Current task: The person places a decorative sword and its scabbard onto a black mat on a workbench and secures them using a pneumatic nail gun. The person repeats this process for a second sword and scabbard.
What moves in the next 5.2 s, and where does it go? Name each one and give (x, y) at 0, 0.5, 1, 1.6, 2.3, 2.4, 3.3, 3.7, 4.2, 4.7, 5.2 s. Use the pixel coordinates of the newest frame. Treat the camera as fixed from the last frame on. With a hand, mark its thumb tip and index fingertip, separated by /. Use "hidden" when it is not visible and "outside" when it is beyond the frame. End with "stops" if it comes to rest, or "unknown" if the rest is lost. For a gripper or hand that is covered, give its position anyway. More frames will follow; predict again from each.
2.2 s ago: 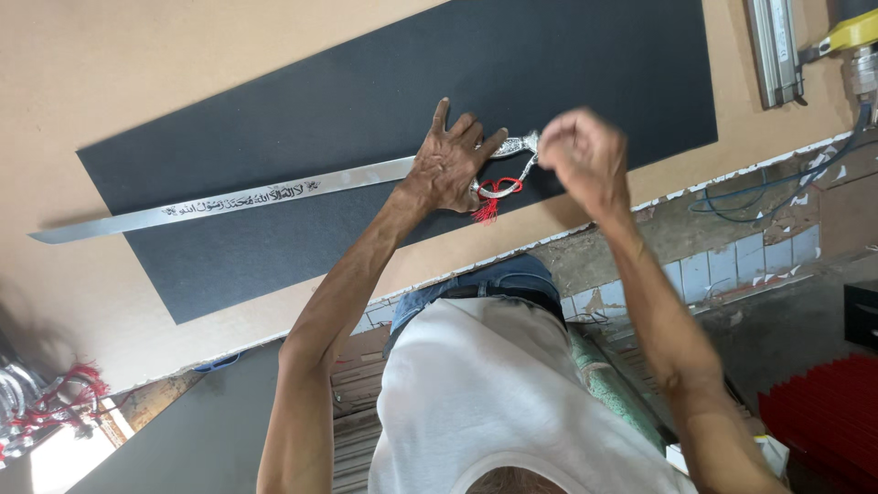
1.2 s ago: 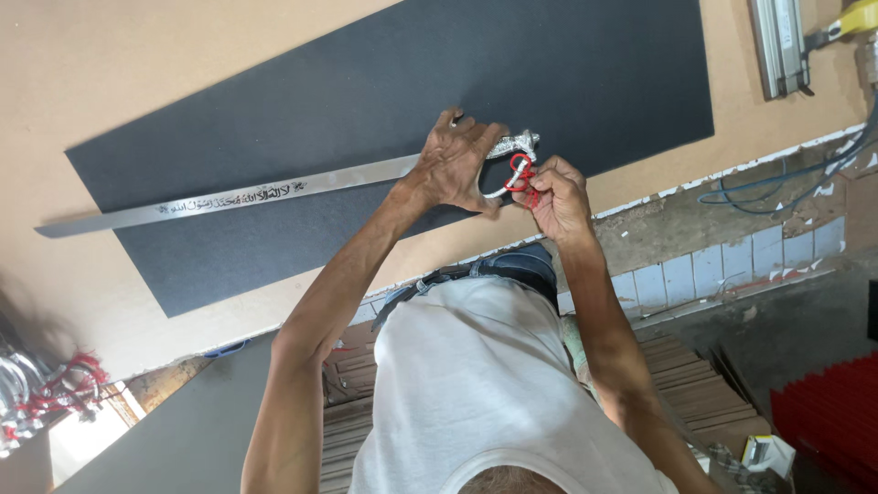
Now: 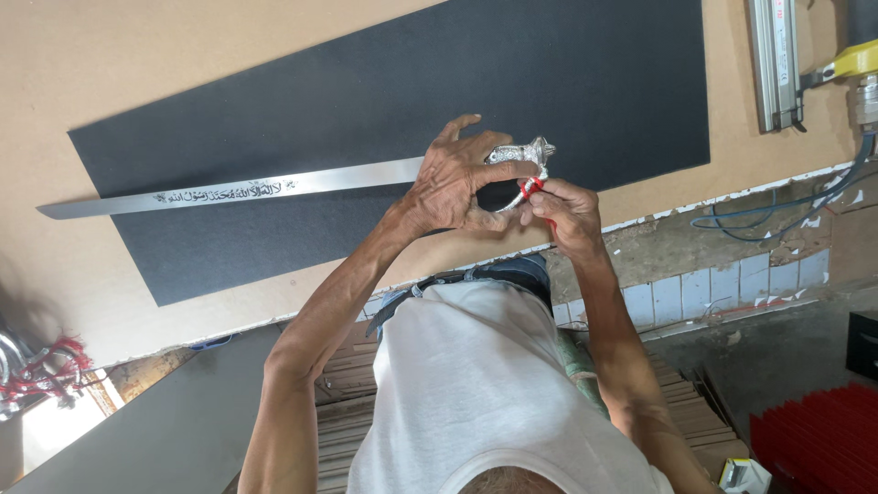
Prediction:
silver sword with red tassel: (302, 182) (303, 183) (301, 189) (289, 182) (383, 165) (380, 152) (468, 158) (418, 159) (418, 159) (418, 159) (400, 184)
left hand: (515, 222)/(536, 170) (511, 228)/(536, 182) (518, 218)/(533, 179) (517, 224)/(523, 152) (554, 282)/(586, 252) (543, 304)/(571, 262) (251, 176)/(222, 197) (185, 174)/(164, 172) (173, 221)/(150, 225) (222, 224)/(204, 215) (268, 220)/(237, 197)
right hand: (534, 198)/(523, 186) (535, 192)/(522, 191) (534, 191)/(525, 183) (537, 213)/(523, 215) (370, 188)/(372, 189) (358, 173)/(358, 180) (455, 158)/(443, 160) (495, 167)/(490, 161) (692, 132)/(729, 112) (664, 158)/(690, 118) (308, 252)/(301, 196)

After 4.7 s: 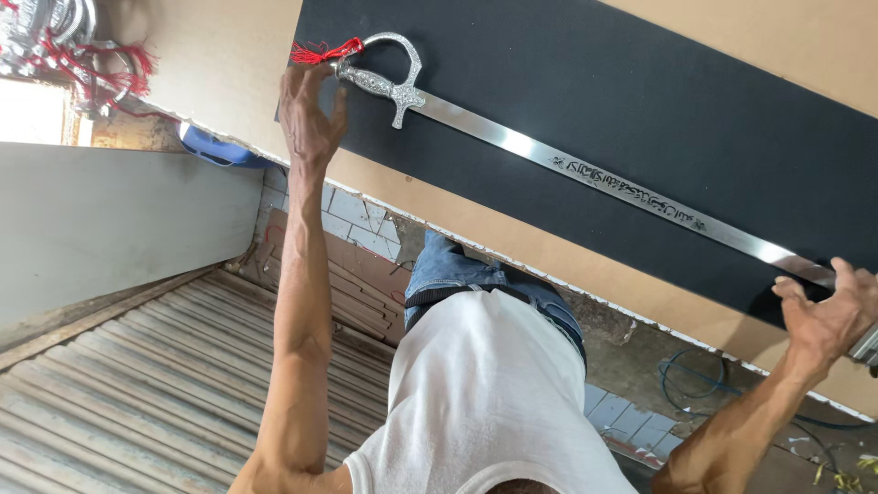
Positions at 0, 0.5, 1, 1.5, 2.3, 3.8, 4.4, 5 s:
silver sword with red tassel: (551, 159) (529, 159) (518, 156) (516, 159) (539, 107) (591, 154) (605, 167) (656, 169)
left hand: (345, 90)/(335, 70) (392, 116)/(382, 73) (388, 113)/(380, 72) (391, 113)/(390, 76) (365, 77)/(356, 35) (374, 25)/(380, 26) (379, 100)/(363, 64) (329, 102)/(320, 74)
right hand: (775, 281)/(827, 263) (422, 174)/(449, 116) (418, 170)/(444, 115) (388, 160)/(424, 107) (757, 216)/(834, 196) outside (866, 285)/outside (871, 262)/outside

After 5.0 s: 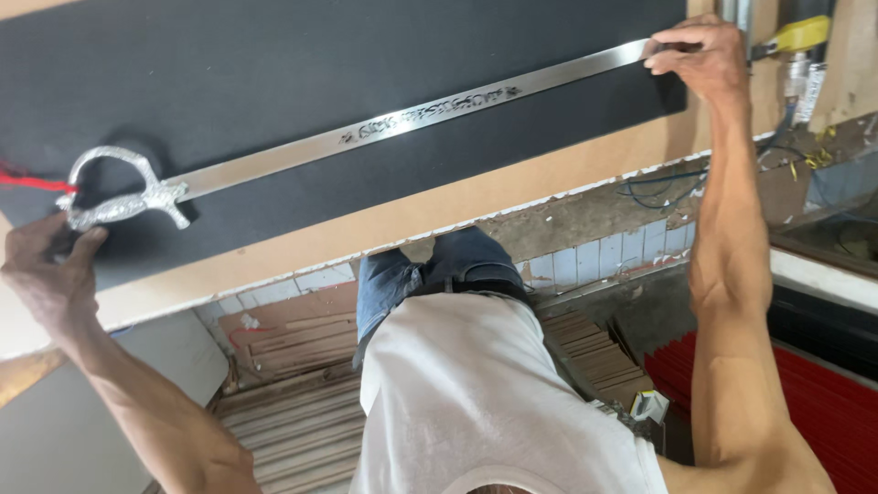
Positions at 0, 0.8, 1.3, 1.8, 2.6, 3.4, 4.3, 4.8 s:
silver sword with red tassel: (350, 137) (356, 129) (353, 128) (353, 128) (415, 123) (412, 86) (416, 88) (394, 90)
black rectangular mat board: (343, 103) (343, 103) (319, 118) (402, 83) (427, 87) (416, 52) (417, 59) (393, 88)
yellow pneumatic nail gun: (782, 34) (782, 34) outside (715, 100) (409, 359) (476, 350) (458, 337) (423, 297)
left hand: (104, 247)/(72, 231) (115, 228)/(55, 197) (148, 125)/(86, 77) (255, 68)/outside (319, 223)/(307, 164) (287, 149)/(305, 125) (328, 206)/(297, 134) (282, 232)/(266, 143)
right hand: (651, 67)/(654, 50) (678, 83)/(687, 47) (719, 1)/outside (759, 112)/(771, 92) (525, 311)/(537, 272) (540, 305)/(555, 271) (522, 297)/(544, 261) (478, 289)/(467, 253)

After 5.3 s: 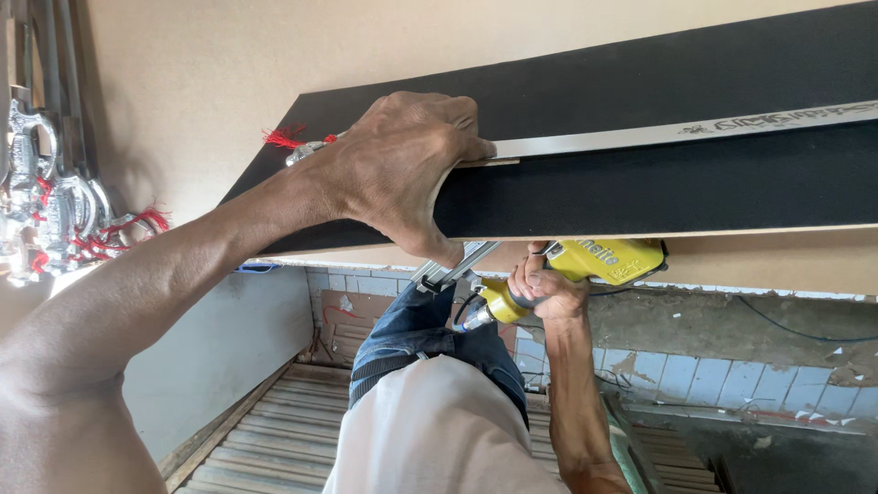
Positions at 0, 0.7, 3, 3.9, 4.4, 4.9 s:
silver sword with red tassel: (658, 134) (660, 138) (589, 135) (556, 135) (557, 126) (550, 131)
black rectangular mat board: (576, 137) (567, 146) (609, 93) (603, 99) (748, 118) (724, 115)
yellow pneumatic nail gun: (576, 268) (560, 273) outside outside (823, 246) (816, 238)
left hand: (449, 253)/(474, 150) (459, 265)/(477, 159) (720, 29)/outside (677, 210)/(717, 119) (722, 191)/(754, 104) (746, 216)/(772, 108)
right hand: (537, 281)/(533, 246) (541, 277)/(536, 256) outside (877, 357)/outside (750, 276)/(755, 244) (740, 258)/(741, 221)

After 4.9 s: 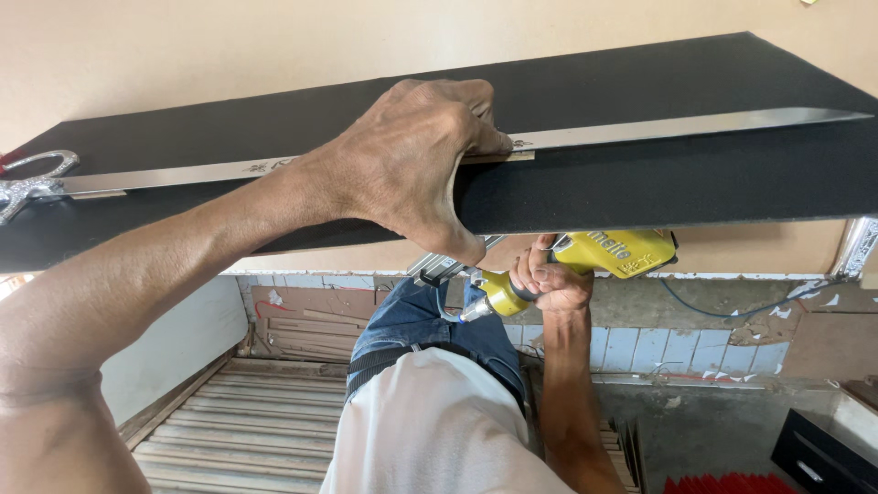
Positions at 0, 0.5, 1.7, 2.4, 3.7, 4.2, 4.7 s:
silver sword with red tassel: (274, 167) (276, 164) (297, 159) (392, 191) (206, 329) stops
black rectangular mat board: (439, 151) (400, 153) (490, 157) (489, 159) (245, 90) (239, 82) (207, 116)
yellow pneumatic nail gun: (569, 261) (550, 268) (556, 251) (690, 282) (696, 354) stops
left hand: (468, 248)/(488, 142) (475, 254)/(488, 156) (477, 226)/(500, 133) (482, 268)/(507, 180) (325, 193)/(333, 198) (160, 59)/(173, 57) outside/(118, 15)
right hand: (545, 275)/(541, 239) (534, 280)/(526, 248) (527, 268)/(522, 235) (689, 272)/(692, 277) (397, 40)/(419, 16) (368, 33)/(397, 1) (279, 266)/(287, 248)

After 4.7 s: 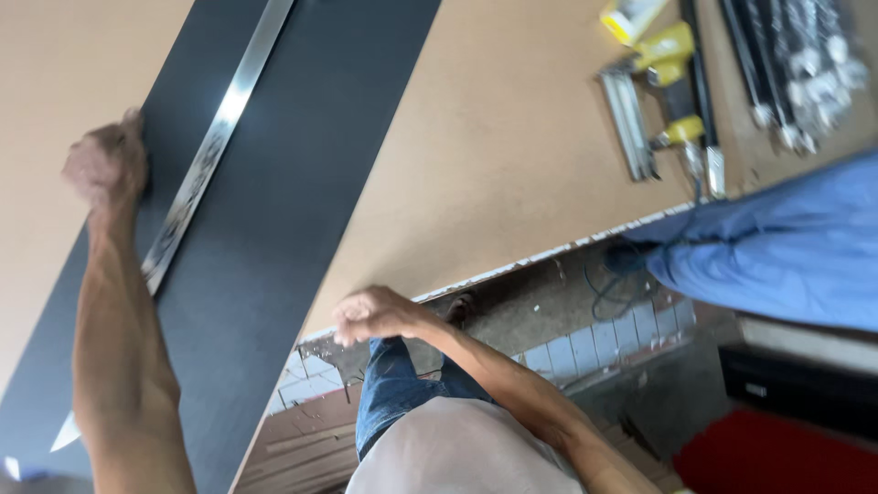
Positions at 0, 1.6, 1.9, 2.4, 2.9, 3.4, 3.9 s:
black rectangular mat board: (240, 213) (411, 234) stops
black scabbard with silver ends: (700, 75) (618, 88) (486, 79) (425, 200) (341, 256) (514, 211) (421, 259)
left hand: (129, 123)/(129, 146) (441, 260)/(435, 246) (510, 241)/(506, 216) (341, 187)/(318, 202) (329, 222)/(324, 248) (432, 288)/(422, 275) (296, 304)/(266, 295)
right hand: (347, 333)/(343, 316) (636, 215)/(645, 194) (583, 214)/(589, 186) (568, 193)/(586, 196) (390, 267)/(404, 240) (535, 163)/(535, 163) (616, 209)/(614, 203)

